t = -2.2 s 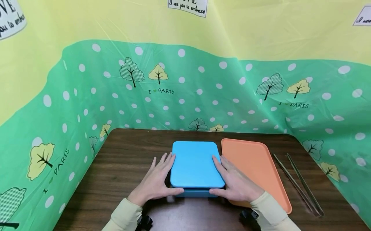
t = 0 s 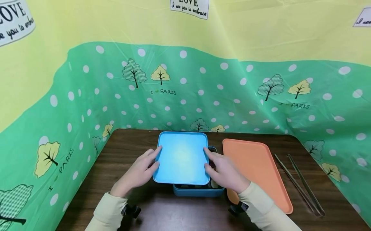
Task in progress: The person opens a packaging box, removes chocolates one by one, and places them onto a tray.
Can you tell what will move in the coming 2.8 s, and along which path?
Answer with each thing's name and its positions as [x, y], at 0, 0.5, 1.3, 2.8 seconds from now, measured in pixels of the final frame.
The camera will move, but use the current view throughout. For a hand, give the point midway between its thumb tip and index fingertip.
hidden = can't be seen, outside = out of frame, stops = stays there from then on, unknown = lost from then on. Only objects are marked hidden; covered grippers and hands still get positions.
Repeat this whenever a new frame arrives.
blue square tin lid: [183, 158] [156, 161] [144, 165] [144, 168]
left hand: [166, 155] [141, 158] [129, 164] [132, 163]
right hand: [210, 156] [184, 159] [170, 173] [166, 171]

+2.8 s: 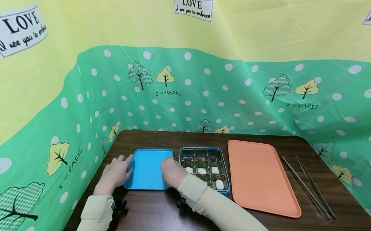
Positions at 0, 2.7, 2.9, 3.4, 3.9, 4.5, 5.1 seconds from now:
metal tongs: [310, 189] [306, 171] [298, 165] [248, 150] [215, 148] [205, 150] [201, 151]
left hand: [138, 163] [187, 168] stops
right hand: [170, 172] [328, 187] [320, 177] [268, 159] [234, 151] [225, 150] [216, 149]

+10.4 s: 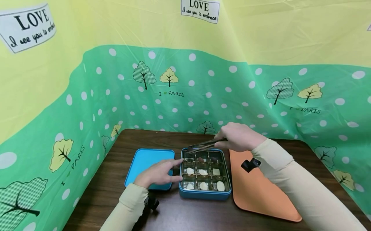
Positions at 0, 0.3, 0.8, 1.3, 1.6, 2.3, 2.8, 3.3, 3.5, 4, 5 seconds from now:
metal tongs: [205, 145] [217, 140] [241, 144] [259, 155] [258, 160] [257, 159] [255, 151] [238, 151] [230, 153] [220, 154] [215, 154]
dark oval chocolate: [189, 150] [201, 144] [224, 145] [240, 159] [239, 163] stops
right hand: [222, 147] [239, 145] [260, 146] [275, 158] [274, 163] [274, 161] [272, 152] [255, 153] [246, 153] [238, 154] [228, 154]

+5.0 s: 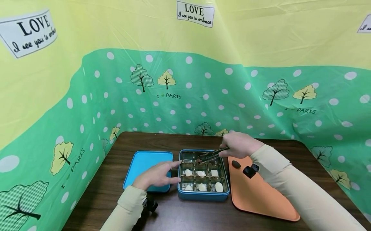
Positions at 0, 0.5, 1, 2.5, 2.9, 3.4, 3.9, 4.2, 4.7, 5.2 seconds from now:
metal tongs: [213, 155] [212, 155] [211, 155] [215, 154] [221, 149] [238, 146] [254, 150] [261, 154] [269, 162] [269, 166]
brown heart-shaped chocolate: [199, 162] [199, 162] [199, 161] [199, 157] [203, 151] [219, 147] [233, 150] [239, 154] [248, 163] [249, 166]
right hand: [225, 154] [224, 155] [223, 154] [231, 153] [239, 151] [256, 149] [274, 153] [281, 157] [288, 167] [288, 171]

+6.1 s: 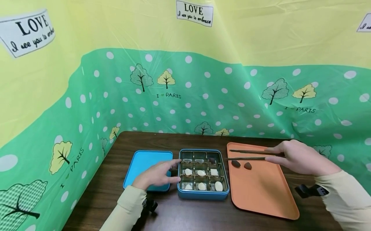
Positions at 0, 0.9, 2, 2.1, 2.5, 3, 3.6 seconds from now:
metal tongs: [253, 155] [233, 155] [225, 156] stops
right hand: [271, 157] [248, 157] [243, 159] [242, 159] [241, 160] [242, 160] [244, 159]

